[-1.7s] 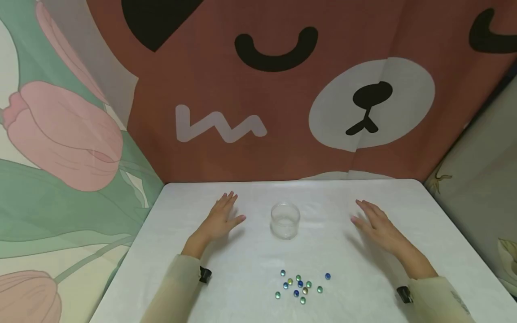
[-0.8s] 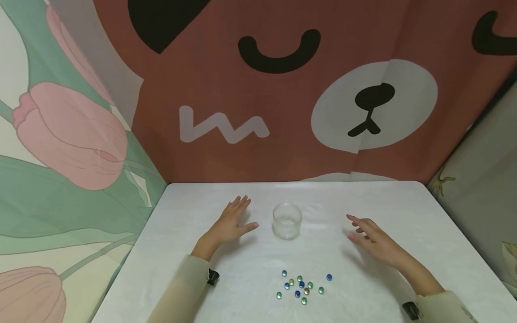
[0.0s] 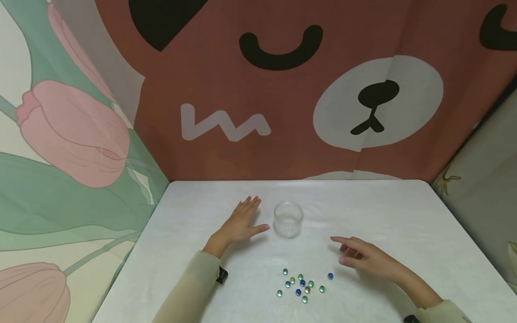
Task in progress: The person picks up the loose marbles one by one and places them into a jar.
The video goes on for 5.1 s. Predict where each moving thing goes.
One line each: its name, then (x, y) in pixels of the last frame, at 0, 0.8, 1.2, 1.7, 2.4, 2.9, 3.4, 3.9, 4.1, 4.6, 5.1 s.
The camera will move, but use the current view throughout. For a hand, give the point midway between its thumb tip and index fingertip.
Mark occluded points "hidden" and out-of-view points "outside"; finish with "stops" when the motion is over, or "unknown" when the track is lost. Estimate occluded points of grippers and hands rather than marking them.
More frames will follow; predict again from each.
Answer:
blue glass marble: (330, 276) (330, 276) (330, 276) (330, 276) (330, 274) (329, 269) (324, 261) (316, 253) (313, 248) (308, 233) (300, 216)
left hand: (266, 213) (272, 215) (277, 217) (281, 217) unknown
right hand: (338, 249) (329, 271) (326, 274) (327, 276) (330, 276) (328, 271) (324, 263) (318, 256) (315, 250) (309, 235) (301, 219)

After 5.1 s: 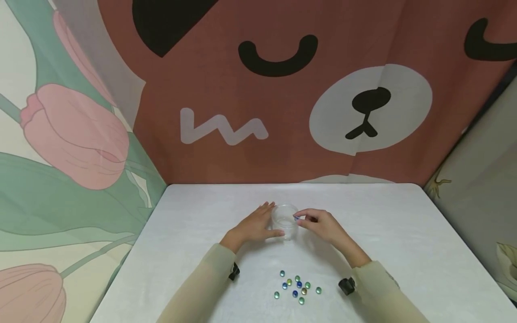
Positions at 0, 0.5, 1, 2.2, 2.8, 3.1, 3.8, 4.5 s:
blue glass marble: (296, 218) (293, 213) (292, 212) (286, 223) stops
right hand: (298, 221) (294, 214) (292, 213) (294, 210) (300, 215) (305, 223) (317, 245) (319, 267)

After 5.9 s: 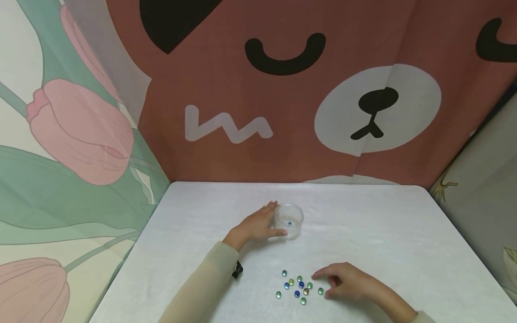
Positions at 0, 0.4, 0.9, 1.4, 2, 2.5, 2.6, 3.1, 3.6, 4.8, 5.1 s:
green glass marble: (321, 291) (321, 291) (321, 291) (320, 291) (320, 290) (317, 280) (316, 279) (313, 267) (309, 254) (299, 229) (296, 221)
right hand: (320, 288) (319, 290) (320, 293) (322, 295) (322, 290) (319, 281) (317, 280) (314, 268) (311, 254) (301, 230) (298, 222)

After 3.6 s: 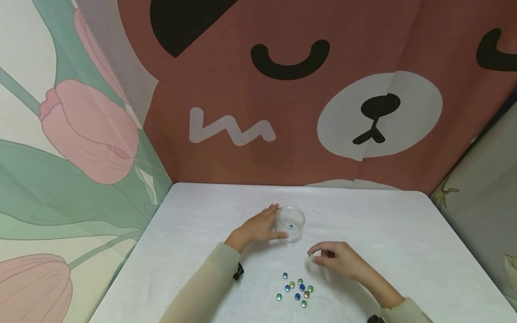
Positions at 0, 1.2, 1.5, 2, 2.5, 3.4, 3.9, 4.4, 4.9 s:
green glass marble: (310, 257) (301, 231) (297, 223) (295, 215) (294, 212) (294, 213) hidden hidden hidden
right hand: (312, 257) (303, 233) (300, 224) (297, 215) (297, 212) (296, 214) (296, 213) (296, 213) (299, 216)

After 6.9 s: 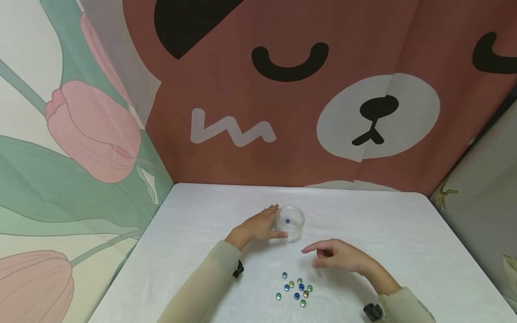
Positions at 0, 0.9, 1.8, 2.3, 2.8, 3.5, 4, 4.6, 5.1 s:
green glass marble: (310, 288) (310, 288) (310, 288) (310, 288) (312, 290) (313, 290) (309, 276) (305, 253) (300, 230)
right hand: (311, 259) (308, 277) (305, 282) (306, 282) (313, 287) (315, 291) (311, 277) (307, 252) (301, 231)

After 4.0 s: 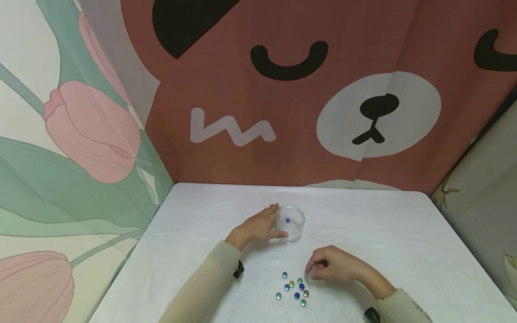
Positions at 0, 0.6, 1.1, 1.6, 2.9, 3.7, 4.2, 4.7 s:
green glass marble: (309, 275) (305, 252) (299, 229) (294, 216) (283, 222) stops
right hand: (311, 276) (307, 252) (301, 231) (296, 216) (300, 219) (303, 248) (305, 270) (304, 278)

